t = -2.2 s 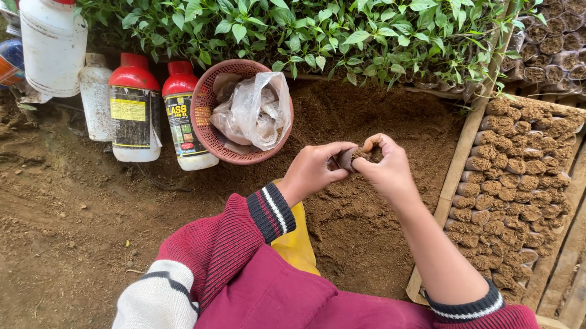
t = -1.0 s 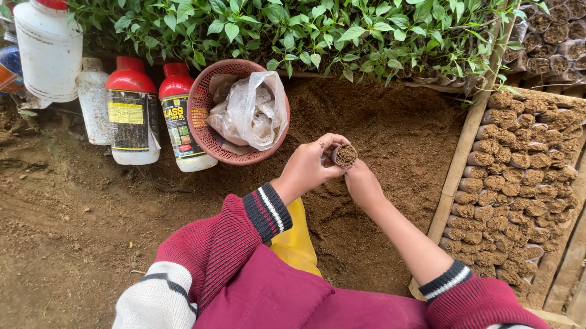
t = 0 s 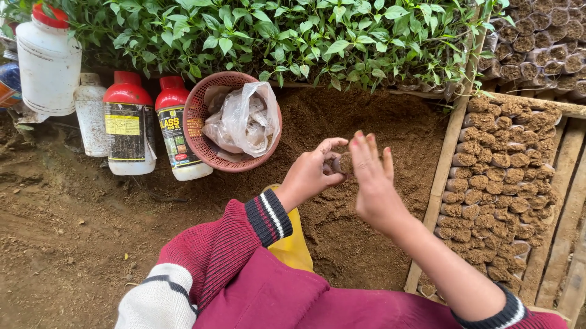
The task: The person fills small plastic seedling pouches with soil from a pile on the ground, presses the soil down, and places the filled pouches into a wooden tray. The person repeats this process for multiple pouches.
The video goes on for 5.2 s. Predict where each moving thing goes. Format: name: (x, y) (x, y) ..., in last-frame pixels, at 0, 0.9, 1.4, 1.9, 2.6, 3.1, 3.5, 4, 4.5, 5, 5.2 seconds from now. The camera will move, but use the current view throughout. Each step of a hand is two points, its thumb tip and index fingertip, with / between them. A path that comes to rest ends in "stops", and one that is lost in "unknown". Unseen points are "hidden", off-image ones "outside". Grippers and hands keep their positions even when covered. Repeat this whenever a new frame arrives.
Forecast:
small plastic seedling pouch: (341, 164) (490, 216) (570, 229) (518, 207) (532, 212) hidden hidden hidden hidden hidden hidden
small plastic seedling pouch: hidden hidden hidden hidden (355, 196) (423, 224) (417, 210) (408, 201) (412, 173) (419, 193) (410, 199)
left hand: (341, 174)/(342, 141) (363, 193)/(357, 192) unknown
right hand: (378, 184)/(352, 138) (506, 238)/(491, 216) (574, 245)/(566, 221) (518, 224)/(516, 200) (543, 232)/(538, 207) (489, 232)/(482, 221) (425, 214)/(416, 201) (418, 193)/(416, 190) (373, 217)/(386, 199) (348, 192)/(360, 172) (366, 178)/(367, 181)

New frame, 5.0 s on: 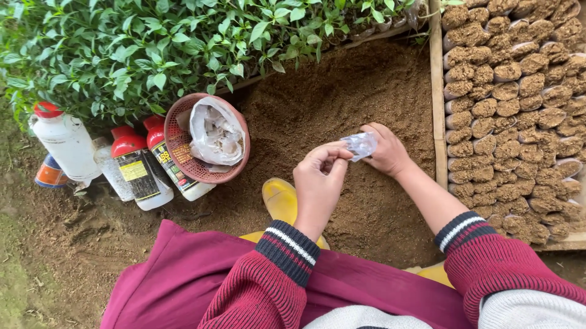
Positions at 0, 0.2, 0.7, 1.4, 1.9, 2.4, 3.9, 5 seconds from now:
left hand: (343, 160)/(350, 159) (344, 163)/(353, 153) (349, 160)/(351, 150) (354, 159)/(352, 143) (351, 158)/(349, 139) (354, 158)/(356, 138) (357, 160)/(359, 138) (359, 165)/(362, 133)
right hand: (351, 155)/(358, 132) (369, 135)/(371, 138) (391, 101)/(392, 125) (383, 112)/(370, 139) (386, 109)/(377, 131) (360, 151)/(361, 138) (398, 102)/(394, 124) (383, 124)/(386, 122)

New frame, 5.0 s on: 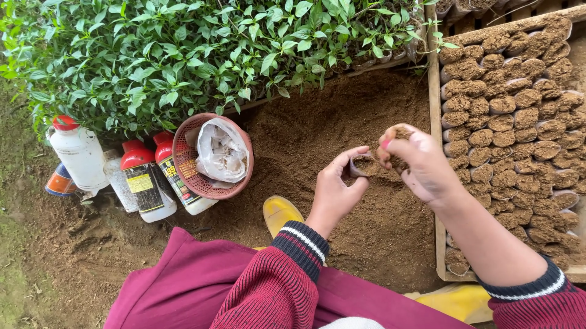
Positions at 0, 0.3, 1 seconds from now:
right hand: (383, 142)/(386, 140) (397, 131)/(387, 153) (369, 171)/(371, 155)

